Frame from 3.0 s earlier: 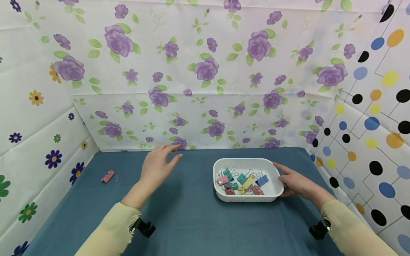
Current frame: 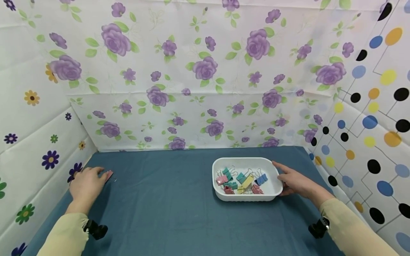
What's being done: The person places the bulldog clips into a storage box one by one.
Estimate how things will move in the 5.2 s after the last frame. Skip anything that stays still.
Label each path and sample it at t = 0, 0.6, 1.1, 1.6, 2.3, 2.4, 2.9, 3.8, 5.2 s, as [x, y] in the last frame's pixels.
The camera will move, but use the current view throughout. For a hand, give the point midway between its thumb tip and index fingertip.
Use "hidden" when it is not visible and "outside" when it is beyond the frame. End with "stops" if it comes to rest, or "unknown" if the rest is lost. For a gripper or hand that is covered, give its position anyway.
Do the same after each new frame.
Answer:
pink bulldog clip: [109, 174] [109, 174] [109, 176] [110, 177] [113, 169] [114, 167] [122, 160] [148, 154] [186, 154]
left hand: [107, 170] [107, 174] [107, 174] [107, 174] [108, 165] [109, 163] [115, 156] [142, 148] [180, 149]

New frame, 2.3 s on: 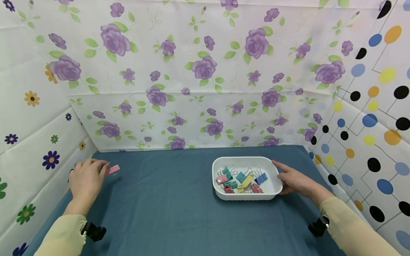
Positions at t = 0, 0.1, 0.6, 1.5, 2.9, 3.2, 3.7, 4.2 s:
pink bulldog clip: [113, 169] [114, 167] [122, 160] [148, 153] [185, 153] [192, 153] [203, 154] [213, 154]
left hand: [108, 165] [109, 163] [115, 156] [141, 148] [180, 148] [187, 148] [198, 148] [208, 148]

